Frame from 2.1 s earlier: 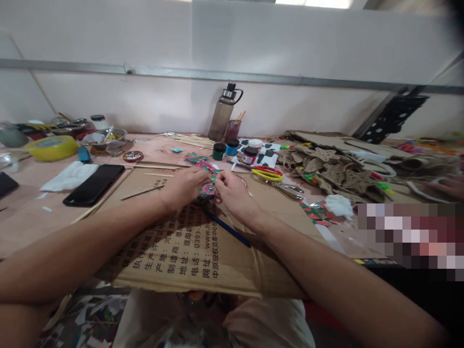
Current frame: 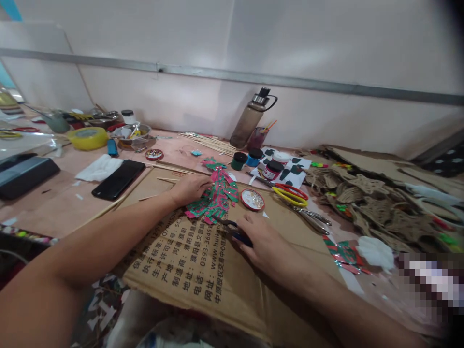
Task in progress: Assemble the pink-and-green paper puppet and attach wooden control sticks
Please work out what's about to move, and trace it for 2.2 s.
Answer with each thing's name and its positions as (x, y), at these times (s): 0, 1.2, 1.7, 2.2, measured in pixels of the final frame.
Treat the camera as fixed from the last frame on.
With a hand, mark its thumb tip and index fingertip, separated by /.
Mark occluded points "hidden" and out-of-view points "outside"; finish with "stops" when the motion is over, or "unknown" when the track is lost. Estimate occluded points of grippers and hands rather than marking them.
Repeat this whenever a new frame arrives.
dark blue-handled scissors: (236, 231) (245, 201) (242, 205) (240, 206)
left hand: (210, 185)/(214, 185) (214, 184)/(220, 186) (215, 190)/(223, 191) (214, 191)/(222, 193)
right hand: (234, 236)/(233, 234) (246, 209)/(241, 203) (243, 213)/(240, 209) (241, 216)/(242, 213)

